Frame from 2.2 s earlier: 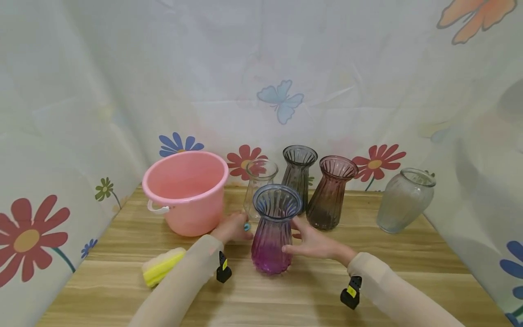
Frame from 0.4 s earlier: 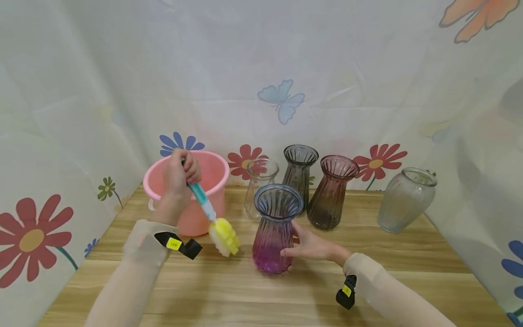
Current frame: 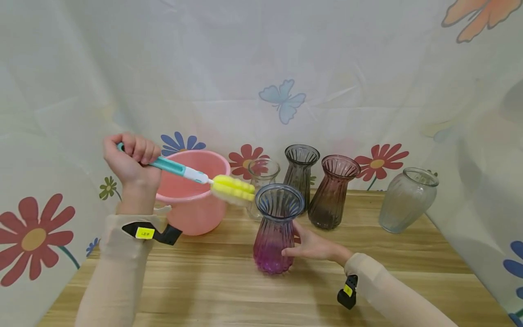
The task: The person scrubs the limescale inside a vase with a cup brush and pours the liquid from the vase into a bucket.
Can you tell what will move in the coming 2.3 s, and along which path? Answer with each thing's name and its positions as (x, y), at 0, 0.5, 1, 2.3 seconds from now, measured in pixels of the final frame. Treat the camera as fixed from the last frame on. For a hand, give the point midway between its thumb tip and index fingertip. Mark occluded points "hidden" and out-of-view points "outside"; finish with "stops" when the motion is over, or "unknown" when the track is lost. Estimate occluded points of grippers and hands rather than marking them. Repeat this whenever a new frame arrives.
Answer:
yellow sponge cup brush with teal handle: (193, 174) (206, 160) (234, 171) (271, 183)
left hand: (137, 144) (136, 134) (183, 125) (268, 127)

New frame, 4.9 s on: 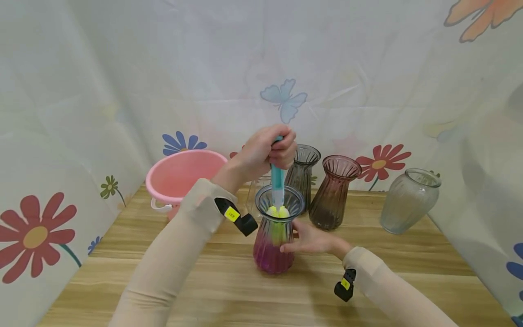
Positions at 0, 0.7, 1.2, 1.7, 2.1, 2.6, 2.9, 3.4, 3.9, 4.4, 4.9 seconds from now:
yellow sponge cup brush with teal handle: (278, 196) (280, 220) (278, 230) (278, 221) (277, 194) (279, 210) (277, 228) (277, 228) (281, 204) (281, 208) (281, 228)
left hand: (288, 143) (288, 172) (291, 180) (290, 169) (283, 141) (283, 157) (288, 177) (289, 179) (293, 149) (291, 155) (297, 181)

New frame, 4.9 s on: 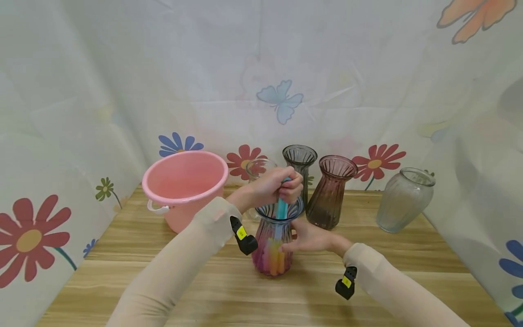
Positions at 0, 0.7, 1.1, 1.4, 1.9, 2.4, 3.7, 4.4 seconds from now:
yellow sponge cup brush with teal handle: (279, 229) (278, 217) (277, 197) (277, 211) (278, 228) (277, 225) (277, 229) (279, 213)
left hand: (294, 181) (289, 167) (283, 141) (283, 159) (292, 180) (288, 175) (292, 181) (291, 161)

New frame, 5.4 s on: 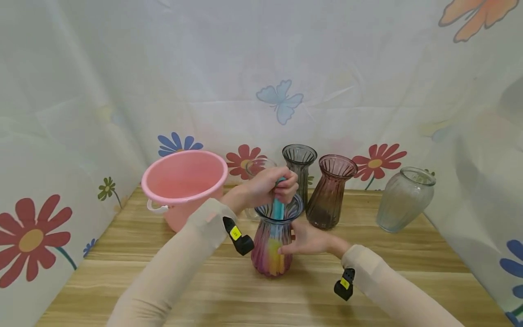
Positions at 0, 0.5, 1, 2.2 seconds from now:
yellow sponge cup brush with teal handle: (275, 229) (276, 229) (271, 199) (249, 174)
left hand: (290, 180) (287, 178) (268, 142) (212, 110)

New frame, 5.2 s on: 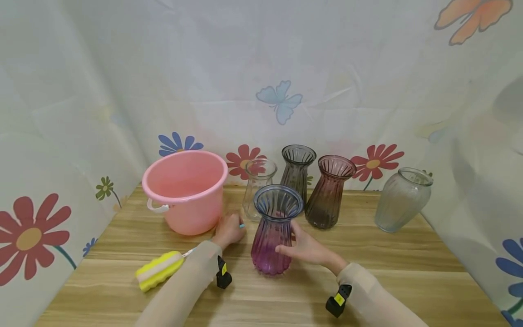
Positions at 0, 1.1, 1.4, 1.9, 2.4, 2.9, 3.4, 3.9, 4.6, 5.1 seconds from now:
blue and purple ribbed glass vase: (274, 233) (273, 233) (272, 234) (267, 223) (259, 194) (261, 174) (247, 156) (245, 147) (240, 160) (240, 172)
left hand: (245, 227) (157, 172) (155, 174) (156, 177) (155, 177) (156, 177) (155, 177) (155, 177) (162, 163) (234, 183)
right hand: (281, 231) (277, 230) (276, 229) (270, 220) (266, 195) (260, 175) (245, 157) (240, 151) (238, 161) (251, 177)

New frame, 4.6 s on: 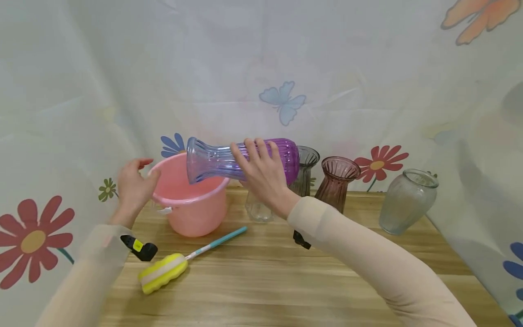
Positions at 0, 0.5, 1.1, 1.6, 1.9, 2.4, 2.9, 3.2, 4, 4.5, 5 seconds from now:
blue and purple ribbed glass vase: (244, 162) (244, 174) (274, 215) (287, 224) (295, 227) (315, 228) (360, 225) (372, 220) (374, 206) (370, 198) (368, 194)
left hand: (165, 165) (237, 185) (271, 208) (287, 217) (295, 218) (297, 225) (289, 234) (285, 237) (283, 238) (284, 241) (283, 245)
right hand: (241, 163) (254, 179) (280, 214) (292, 219) (300, 220) (320, 221) (359, 220) (373, 217) (377, 204) (374, 198) (373, 196)

